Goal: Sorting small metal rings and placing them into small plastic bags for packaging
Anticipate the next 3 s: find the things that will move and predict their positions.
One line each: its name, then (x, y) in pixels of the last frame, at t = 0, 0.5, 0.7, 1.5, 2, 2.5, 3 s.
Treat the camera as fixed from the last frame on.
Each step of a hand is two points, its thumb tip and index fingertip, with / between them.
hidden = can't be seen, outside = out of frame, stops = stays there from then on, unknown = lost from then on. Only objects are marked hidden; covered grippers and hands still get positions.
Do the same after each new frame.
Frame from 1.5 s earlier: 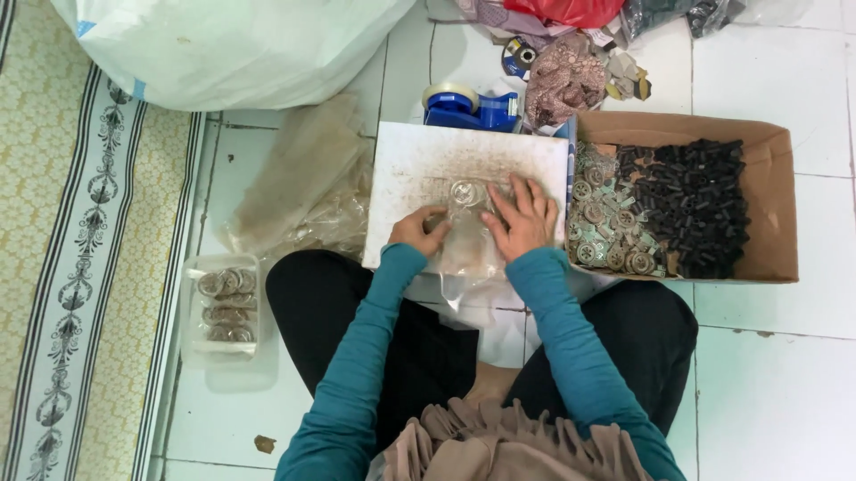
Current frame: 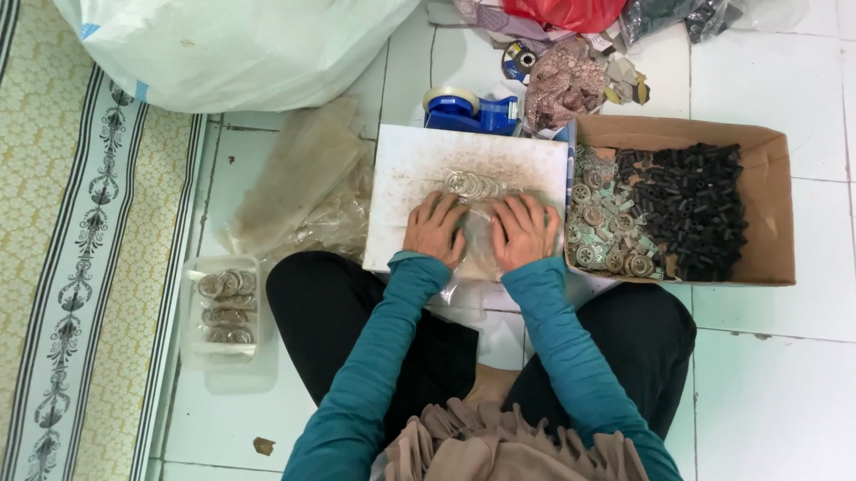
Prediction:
left hand: (461, 232)/(467, 208) (446, 242)/(459, 230) (439, 244)/(457, 232) (444, 260)/(471, 253) (460, 289)/(467, 282) (458, 281)/(457, 281) (460, 281)/(463, 277)
right hand: (493, 215)/(495, 202) (508, 216)/(496, 200) (515, 216)/(500, 207) (507, 275)/(484, 252) (480, 299)/(477, 289) (488, 280)/(494, 267) (508, 284)/(509, 271)

